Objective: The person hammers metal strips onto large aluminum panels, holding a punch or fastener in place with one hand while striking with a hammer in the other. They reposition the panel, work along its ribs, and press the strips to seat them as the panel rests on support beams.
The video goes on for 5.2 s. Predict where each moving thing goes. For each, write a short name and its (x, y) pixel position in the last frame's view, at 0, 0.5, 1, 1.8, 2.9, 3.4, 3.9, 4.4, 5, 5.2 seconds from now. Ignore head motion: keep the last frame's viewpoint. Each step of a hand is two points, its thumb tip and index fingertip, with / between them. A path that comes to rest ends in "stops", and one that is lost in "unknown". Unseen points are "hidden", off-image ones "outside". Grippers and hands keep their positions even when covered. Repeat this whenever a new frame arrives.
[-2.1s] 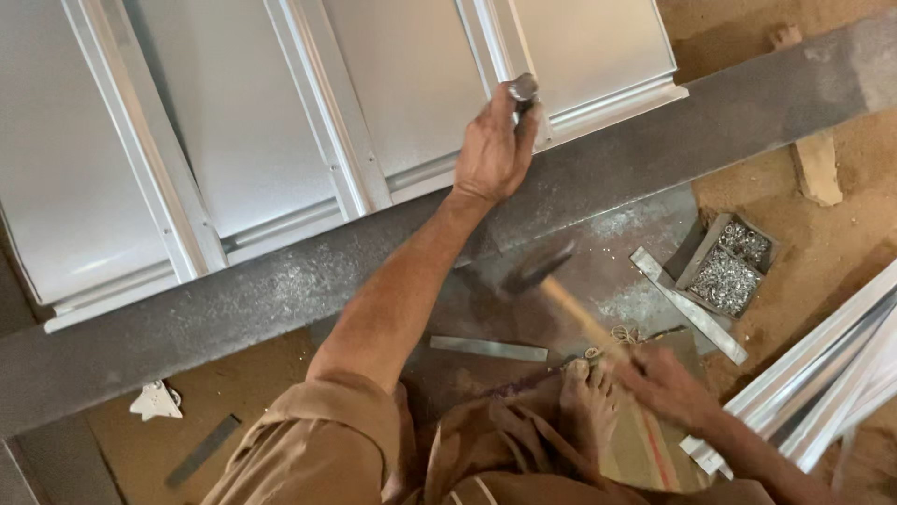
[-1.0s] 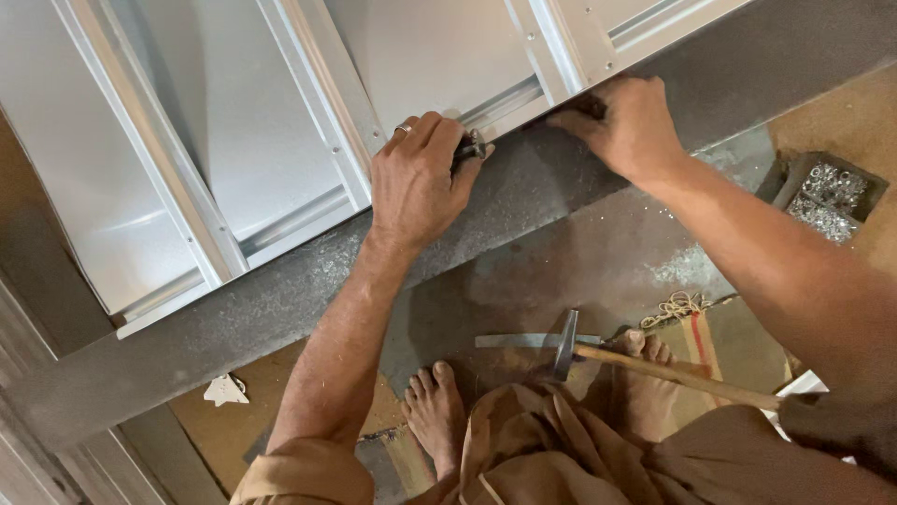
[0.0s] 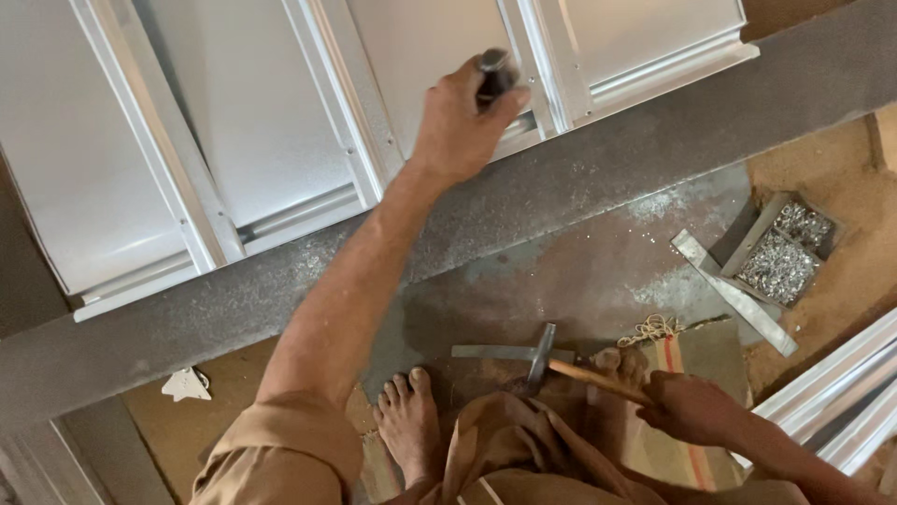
wooden-handled hammer: (605, 383) outside (831, 94) (857, 152) (850, 64) (701, 238) (573, 380) stops
steel punch: (492, 74) (560, 109) (544, 85) (562, 110) (316, 234) (324, 233) (322, 238) (330, 236) (312, 220) (310, 220)
large ribbed aluminum panel: (350, 98) (350, 98) (350, 98) (350, 98) (350, 98) (276, 60) (257, 129) (255, 169) (208, 194) (196, 198)
left hand: (527, 102)/(506, 101) (561, 128)/(546, 105) (555, 111)/(538, 91) (551, 129)/(547, 97) (339, 219)/(320, 220) (342, 216)/(323, 219) (337, 231)/(308, 222) (343, 231)/(316, 223) (331, 219)/(297, 212) (330, 216)/(296, 209)
right hand: (639, 414)/(648, 400) (751, 251)/(779, 253) (802, 221)/(814, 218) (753, 247)/(759, 238) (847, 112)/(845, 115) (713, 276)/(741, 270) (555, 304)/(539, 296) (441, 265)/(437, 260) (409, 196)/(416, 188) (400, 186)/(414, 181)

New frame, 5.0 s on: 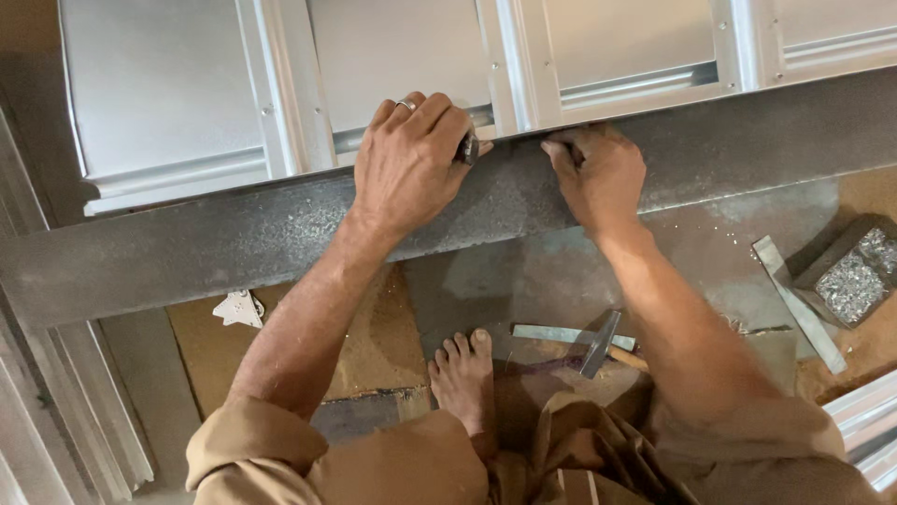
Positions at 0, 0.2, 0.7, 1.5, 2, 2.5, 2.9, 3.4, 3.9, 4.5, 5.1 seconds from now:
wooden-handled hammer: (631, 361) (631, 361) (631, 361) (668, 294) (630, 187) (771, 157) outside outside (638, 367) (591, 374) (591, 374)
steel punch: (467, 147) (468, 146) (466, 147) (543, 108) (541, 122) (546, 110) (543, 104) (542, 105) (461, 122) (440, 163) (442, 140)
large ribbed aluminum panel: (505, 67) (506, 66) (518, 62) (478, 75) (478, 75) (478, 75) (478, 75) (478, 75) (478, 75) (487, 126) (452, 134)
left hand: (485, 149)/(454, 136) (488, 146)/(457, 132) (482, 148)/(456, 136) (547, 122)/(542, 99) (541, 137)/(545, 100) (546, 129)/(543, 102) (543, 125)/(539, 103) (543, 124)/(535, 103) (485, 127)/(463, 122) (447, 169)/(430, 154) (458, 150)/(427, 129)
right hand: (550, 145)/(559, 139) (539, 134)/(553, 132) (542, 149)/(566, 136) (685, 326)/(708, 317) (629, 215)/(669, 218) (706, 192)/(721, 195) outside outside/(891, 181) (667, 346)/(665, 336) (548, 240)/(538, 235) (498, 145)/(519, 142)

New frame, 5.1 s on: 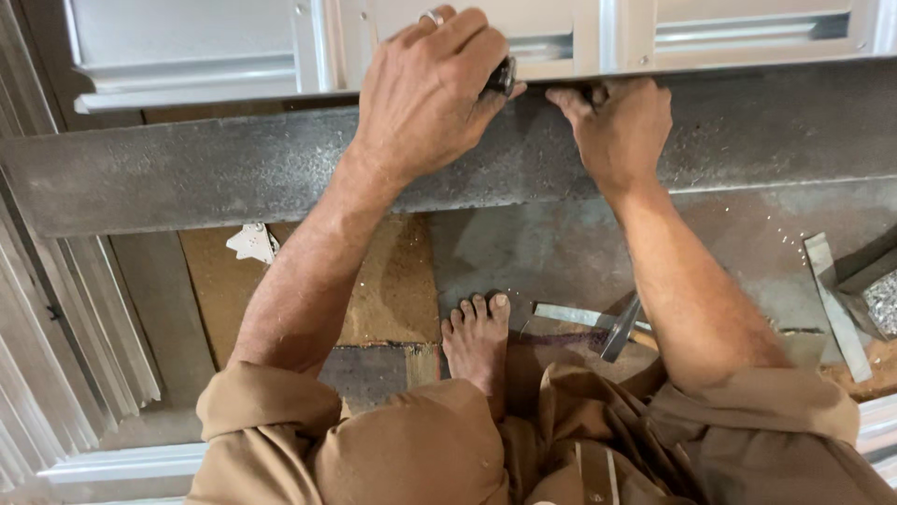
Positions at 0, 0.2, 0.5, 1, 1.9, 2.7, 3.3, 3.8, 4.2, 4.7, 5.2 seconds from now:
wooden-handled hammer: (645, 339) (645, 339) (645, 339) (664, 353) (683, 156) (868, 281) (650, 354) (654, 347) stops
steel punch: (502, 76) (503, 72) (497, 83) (496, 22) (551, 89) (561, 65) (513, 115) (557, 117) (351, 125) (323, 94) (329, 108)
large ribbed aluminum panel: (589, 35) (613, 14) (611, 24) (602, 16) (602, 16) (602, 16) outside (833, 14) outside outside outside
left hand: (517, 89)/(488, 59) (521, 85)/(489, 54) (512, 100)/(482, 77) (538, 57)/(524, 42) (567, 92)/(555, 63) (560, 88)/(550, 64) (537, 114)/(514, 101) (555, 119)/(563, 104) (346, 134)/(351, 111) (319, 112)/(305, 88) (339, 119)/(318, 98)
right hand: (554, 92)/(578, 92) (543, 90)/(579, 82) (567, 116)/(606, 105) (662, 361)/(671, 343) (658, 157)/(694, 162) outside/(857, 183) (666, 357)/(675, 349) (646, 254)/(635, 255) (606, 193)/(596, 187) (516, 105)/(525, 101) (646, 60)/(619, 67)

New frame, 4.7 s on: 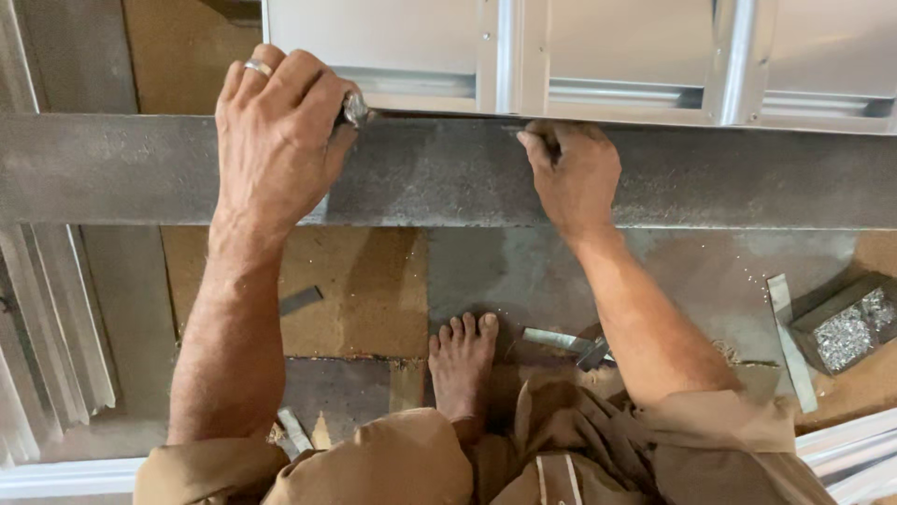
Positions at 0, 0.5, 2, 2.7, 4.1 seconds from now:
wooden-handled hammer: (600, 356) (600, 356) (624, 146) hidden (613, 370)
steel punch: (352, 109) (351, 122) (525, 111) (523, 108) (351, 109)
large ribbed aluminum panel: (631, 59) (662, 64) (684, 28) (684, 28) (653, 21)
left hand: (345, 125)/(337, 102) (359, 133)/(343, 111) (520, 130)/(527, 99) (518, 130)/(523, 98) (351, 127)/(336, 93)
right hand: (527, 138)/(535, 136) (657, 115)/(631, 119) (626, 193)/(659, 190) (677, 226)/(681, 219) (505, 156)/(507, 155)

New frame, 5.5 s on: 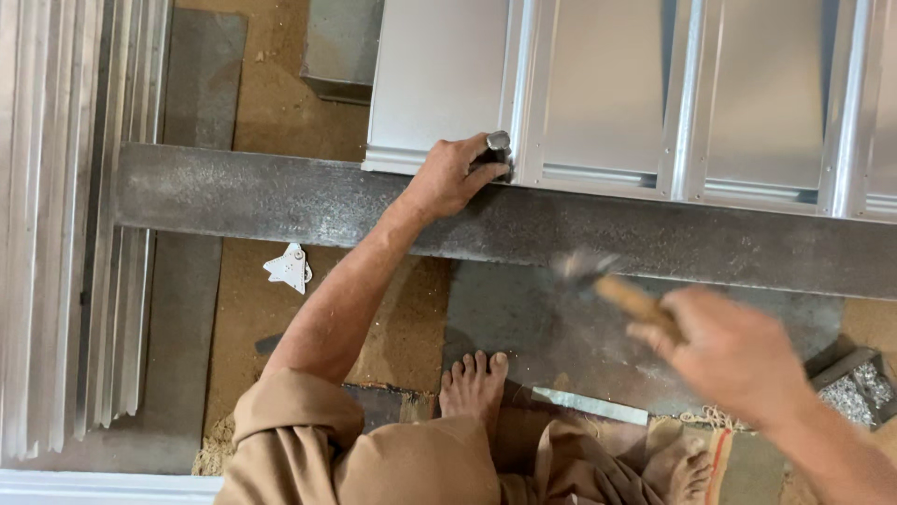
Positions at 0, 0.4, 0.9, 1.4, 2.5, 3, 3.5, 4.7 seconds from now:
wooden-handled hammer: (645, 309) (574, 193) (701, 218) (642, 477) stops
steel punch: (496, 149) (505, 167) (504, 161) (492, 198) (547, 347) (604, 367) (659, 386) (691, 414)
large ribbed aluminum panel: (673, 95) (673, 95) (673, 95) (701, 81) (633, 256) (613, 210) (639, 263) (634, 292)
left hand: (501, 169)/(490, 155) (506, 183)/(504, 158) (505, 178)/(503, 156) (487, 193)/(485, 173) (550, 376)/(529, 347) (600, 328)/(650, 319) (633, 368)/(688, 358) (672, 384)/(732, 373)
right hand: (650, 346)/(679, 340) (583, 228)/(622, 240) (668, 182)/(673, 198) (641, 415)/(659, 418) outside (857, 421)/(854, 417) (823, 435)/(816, 435) (721, 405)/(728, 386)

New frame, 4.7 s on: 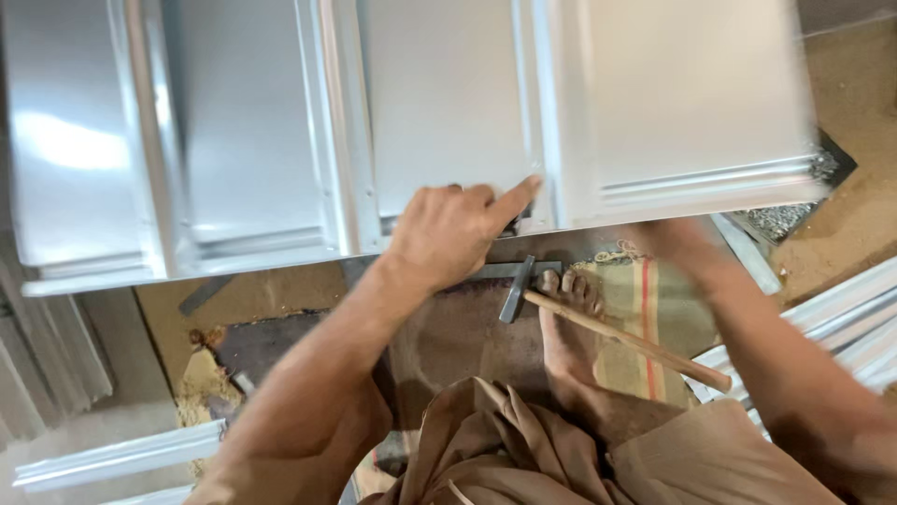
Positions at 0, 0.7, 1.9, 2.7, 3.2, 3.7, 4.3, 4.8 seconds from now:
wooden-handled hammer: (596, 325) (637, 221) (755, 61) (575, 338) (577, 320) (577, 320) (567, 321) (589, 158)
steel punch: (510, 226) (509, 233) (534, 33) (487, 242) (444, 216) (446, 207) hidden hidden
large ribbed aluminum panel: (399, 112) (400, 128) (400, 128) (390, 115) (393, 109) (384, 106) (401, 146) (401, 146)
left hand: (487, 202)/(538, 168) (488, 216)/(523, 189) (547, 44)/(543, 35) (492, 233)/(492, 197) (426, 197)/(471, 172) (432, 200)/(471, 171) (452, 240)/(478, 217) (458, 241)/(481, 219)
right hand: (603, 219)/(617, 200) (646, 257)/(657, 266) (741, 128)/(765, 147) (603, 320)/(598, 325) (568, 183)/(570, 163) (562, 145)/(566, 113) (600, 336)/(605, 315) (619, 175)/(635, 164)

